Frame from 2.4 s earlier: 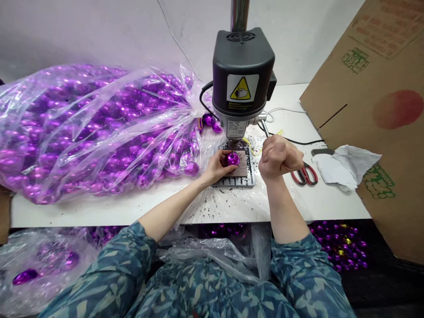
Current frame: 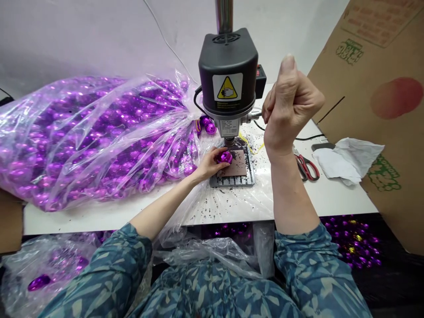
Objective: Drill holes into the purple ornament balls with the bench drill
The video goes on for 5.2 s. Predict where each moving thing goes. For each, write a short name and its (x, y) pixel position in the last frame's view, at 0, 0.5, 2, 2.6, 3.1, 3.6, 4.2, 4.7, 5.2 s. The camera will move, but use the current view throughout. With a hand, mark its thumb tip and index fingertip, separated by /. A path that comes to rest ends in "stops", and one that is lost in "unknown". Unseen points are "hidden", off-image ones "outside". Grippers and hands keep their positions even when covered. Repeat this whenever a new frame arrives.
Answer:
purple ornament ball: (225, 157) (228, 160) (231, 159) (227, 166) (216, 228) hidden hidden hidden hidden
purple ornament ball: (211, 127) (211, 127) (211, 127) (211, 127) (211, 127) (213, 129) (217, 160) (228, 159) (233, 159)
metal drill feed lever: (257, 115) (257, 115) (257, 124) (256, 115) (255, 113) (256, 111) (257, 114) (261, 116) (261, 115)
left hand: (229, 164)/(228, 150) (231, 167)/(229, 153) (236, 165)/(229, 153) (233, 172)/(226, 161) (216, 173)/(223, 172) (221, 135)/(219, 127) (219, 166)/(216, 154) (227, 165)/(225, 153) (235, 166)/(230, 153)
right hand: (293, 59)/(271, 111) (294, 60)/(272, 112) (279, 129)/(267, 152) (285, 44)/(271, 105) (297, 49)/(273, 106) (290, 54)/(273, 110) (292, 60)/(270, 111) (293, 61)/(272, 112) (295, 64)/(271, 111)

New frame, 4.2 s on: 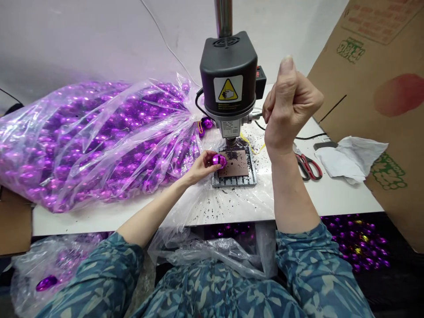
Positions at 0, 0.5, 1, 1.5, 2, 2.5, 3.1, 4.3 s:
purple ornament ball: (219, 160) (229, 160) (234, 159) (232, 159) (232, 158) (232, 159) (226, 243) hidden
metal drill feed lever: (258, 115) (262, 116) (261, 116) (258, 119) (258, 122) (259, 125) (257, 115) (256, 112)
left hand: (221, 166)/(218, 155) (229, 166)/(226, 153) (236, 166)/(232, 154) (238, 166)/(231, 154) (238, 167)/(230, 153) (237, 166)/(230, 153) (230, 257)/(236, 239) (217, 142)/(217, 135)
right hand: (290, 62)/(271, 111) (291, 63)/(273, 113) (293, 66)/(272, 111) (286, 89)/(271, 130) (282, 121)/(268, 148) (272, 135)/(266, 156) (285, 53)/(270, 105) (291, 46)/(269, 107)

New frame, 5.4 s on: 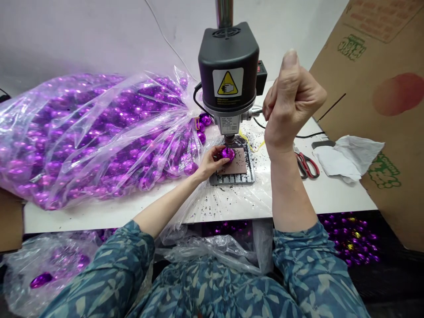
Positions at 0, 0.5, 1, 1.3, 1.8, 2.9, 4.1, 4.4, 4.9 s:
purple ornament ball: (227, 154) (231, 157) (230, 157) (231, 157) (225, 166) hidden hidden hidden hidden
purple ornament ball: (201, 137) (201, 137) (201, 137) (201, 137) (201, 137) (208, 145) (227, 156) stops
metal drill feed lever: (258, 112) (256, 113) (255, 117) (256, 122) (255, 109) (255, 108) (256, 110) (255, 114) (255, 115)
left hand: (230, 159)/(226, 148) (235, 165)/(229, 150) (235, 165)/(229, 150) (236, 165)/(229, 150) (232, 175)/(227, 161) (207, 136)/(212, 143) (234, 163)/(230, 149) stops
right hand: (293, 58)/(271, 108) (288, 71)/(272, 119) (286, 114)/(270, 144) (276, 132)/(265, 154) (285, 35)/(274, 94) (305, 35)/(275, 95) (295, 48)/(272, 102) (292, 74)/(268, 120) (286, 111)/(269, 142)

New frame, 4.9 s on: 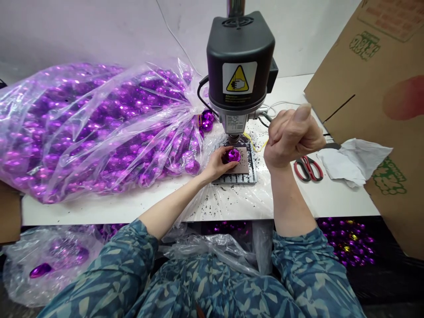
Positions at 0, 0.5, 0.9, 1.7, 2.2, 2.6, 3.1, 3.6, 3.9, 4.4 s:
purple ornament ball: (233, 156) (233, 157) (227, 164) hidden hidden hidden hidden hidden hidden hidden
purple ornament ball: (207, 125) (207, 125) (207, 125) (207, 119) (217, 142) (224, 153) (232, 157) stops
left hand: (238, 163)/(234, 149) (237, 163)/(234, 148) (236, 169)/(230, 156) (213, 131)/(218, 125) (216, 135)/(217, 134) (225, 153)/(222, 144) (234, 162)/(230, 148) (237, 163)/(232, 149) stops
right hand: (301, 112)/(277, 144) (282, 133)/(273, 153) (338, 28)/(285, 98) (331, 30)/(286, 99) (343, 41)/(286, 103) (335, 44)/(287, 104) (322, 45)/(284, 106) (315, 78)/(283, 125) (304, 103)/(280, 138) (294, 125)/(276, 150)

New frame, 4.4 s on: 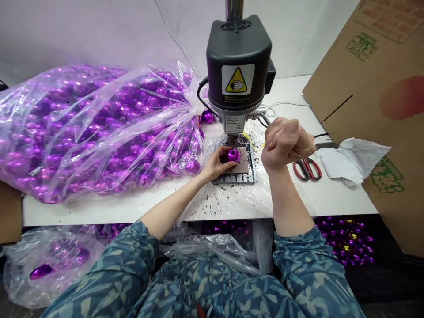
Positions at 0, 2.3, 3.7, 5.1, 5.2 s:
purple ornament ball: (209, 117) (210, 118) (228, 155) (233, 156) (233, 156)
metal drill feed lever: (264, 118) (265, 107) (271, 114) (266, 119) (265, 119)
left hand: (237, 163)/(232, 150) (220, 119)/(219, 119) (231, 159)/(226, 147) (239, 164)/(231, 151) (239, 164)/(230, 150)
right hand: (291, 124)/(275, 149) (313, 55)/(279, 113) (333, 69)/(281, 114) (293, 118)/(274, 147) (290, 125)/(274, 150)

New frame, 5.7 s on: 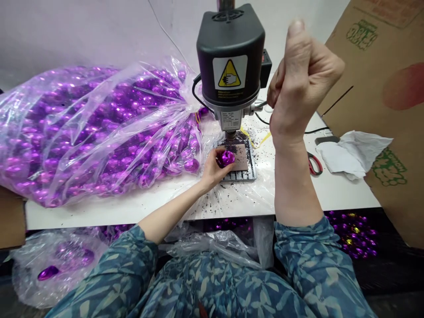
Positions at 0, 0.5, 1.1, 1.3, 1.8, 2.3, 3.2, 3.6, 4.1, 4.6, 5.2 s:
purple ornament ball: (227, 158) (219, 223) hidden hidden hidden hidden hidden hidden hidden hidden hidden
purple ornament ball: hidden hidden (197, 144) (200, 141) (217, 151) (220, 151) (231, 153) (231, 153) (231, 153) (226, 164) hidden
left hand: (235, 165)/(225, 152) (227, 183)/(229, 183) (197, 148)/(196, 140) (202, 147)/(202, 137) (217, 144)/(220, 147) (227, 153)/(222, 143) (237, 161)/(232, 146) (237, 161)/(232, 147) (237, 161)/(233, 147) (235, 171)/(226, 158) (203, 135)/(208, 129)
right hand: (301, 15)/(278, 89) (304, 12)/(279, 88) (310, 9)/(277, 90) (312, 16)/(278, 92) (312, 25)/(276, 96) (309, 33)/(278, 101) (313, 36)/(278, 104) (297, 88)/(276, 130) (281, 122)/(270, 147) (307, 10)/(279, 89) (309, 10)/(277, 90)

